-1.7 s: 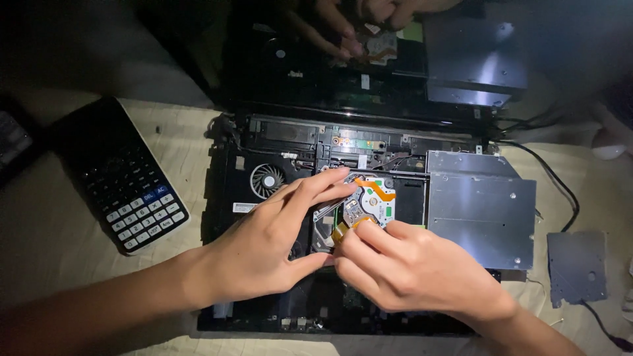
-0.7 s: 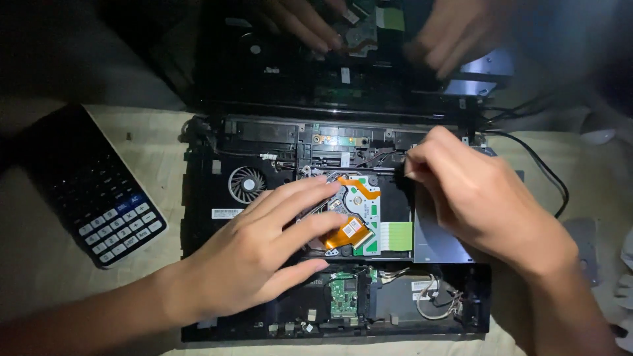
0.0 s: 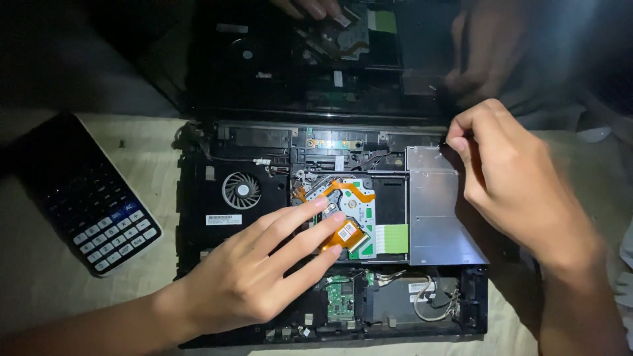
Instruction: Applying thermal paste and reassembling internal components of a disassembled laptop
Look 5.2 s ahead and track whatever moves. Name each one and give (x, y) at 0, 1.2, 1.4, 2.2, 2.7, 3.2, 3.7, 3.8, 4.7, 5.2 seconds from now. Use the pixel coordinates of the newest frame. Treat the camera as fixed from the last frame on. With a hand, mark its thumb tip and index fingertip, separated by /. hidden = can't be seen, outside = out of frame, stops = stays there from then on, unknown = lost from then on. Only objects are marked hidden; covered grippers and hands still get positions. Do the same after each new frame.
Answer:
left hand: (322, 267)/(334, 245) (321, 266)/(326, 250) (322, 266)/(321, 251) (317, 278)/(317, 243) (318, 285)/(319, 237) (316, 288)/(320, 239) (321, 302)/(320, 235) (321, 302)/(320, 236) (317, 285)/(318, 234) (313, 276)/(316, 225)
right hand: (459, 143)/(459, 140) (463, 147)/(458, 133) (419, 228)/(406, 191) (339, 264)/(336, 260) (337, 273)/(322, 250) (341, 274)/(328, 256) (340, 278)/(335, 266) (341, 274)/(332, 260) (345, 269)/(337, 258) (375, 298)/(321, 240)

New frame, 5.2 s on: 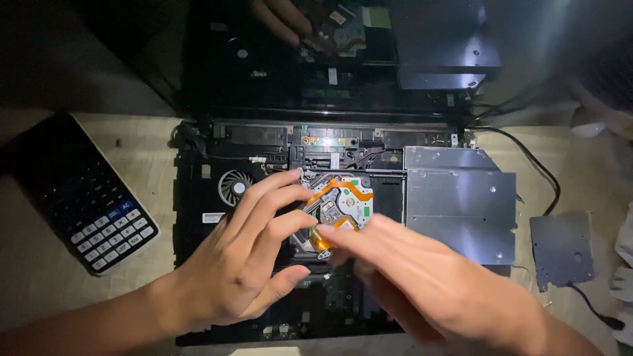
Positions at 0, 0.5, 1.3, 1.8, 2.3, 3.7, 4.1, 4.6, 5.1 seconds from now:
white precision screwdriver: hidden (355, 267) (531, 136) (488, 121) (399, 213) (350, 203) stops
left hand: (311, 266)/(313, 214) (307, 262)/(316, 216) (297, 253)/(310, 214) (298, 251)/(311, 213) (278, 216)/(281, 177) (280, 221)/(290, 213) (278, 214)/(284, 209) (289, 218)/(292, 210) (277, 210)/(274, 212)
right hand: (372, 285)/(318, 228) (335, 299)/(330, 253) (525, 140)/(531, 113) (472, 126)/(480, 104) (399, 237)/(403, 199) (355, 214)/(350, 198) stops

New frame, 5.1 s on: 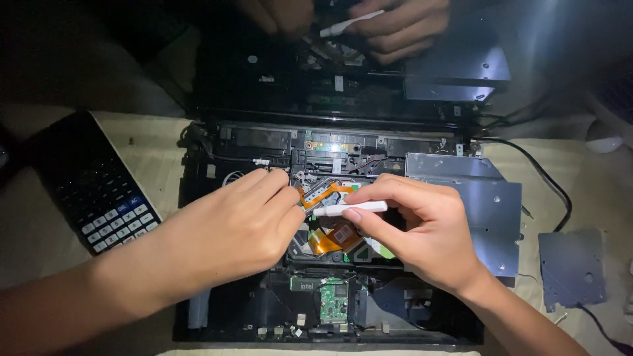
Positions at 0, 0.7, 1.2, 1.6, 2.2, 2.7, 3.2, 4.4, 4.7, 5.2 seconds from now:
white precision screwdriver: (348, 209) (347, 209) (348, 209) (348, 210) (347, 210) (349, 212) (348, 211) (347, 211) (348, 211) (328, 240)
left hand: (280, 215)/(277, 217) (282, 216)/(282, 216) (274, 218)/(277, 217) (273, 217)/(279, 208) (278, 217)/(285, 206) (277, 217)/(283, 214) (281, 216)/(287, 210) (291, 211)/(290, 199) (272, 208)/(278, 200) (309, 275)/(307, 213)
right hand: (354, 219)/(349, 206) (352, 219)/(347, 206) (352, 219)/(347, 207) (354, 217)/(346, 206) (353, 217)/(347, 206) (354, 221)/(348, 209) (352, 221)/(347, 208) (353, 218)/(347, 207) (353, 220)/(347, 207) (336, 252)/(333, 236)

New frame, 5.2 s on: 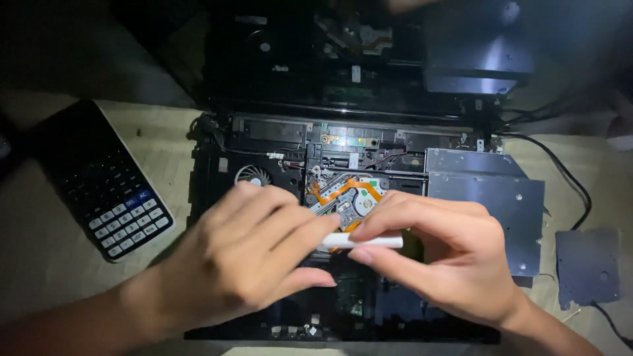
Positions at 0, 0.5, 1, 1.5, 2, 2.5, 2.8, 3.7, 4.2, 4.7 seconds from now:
white precision screwdriver: (354, 240) (243, 188) stops
left hand: (331, 275)/(333, 212) (244, 205)/(249, 203) (244, 204)/(252, 200) (243, 201)/(250, 203) stops
right hand: (361, 253)/(361, 237) (334, 222)/(321, 216) (317, 229)/(311, 220) (321, 217)/(309, 204) (321, 231)/(308, 210) (318, 217)/(307, 211) (314, 223)/(306, 217) (319, 222)/(307, 208) (317, 219)/(309, 211) (327, 216)/(312, 211)

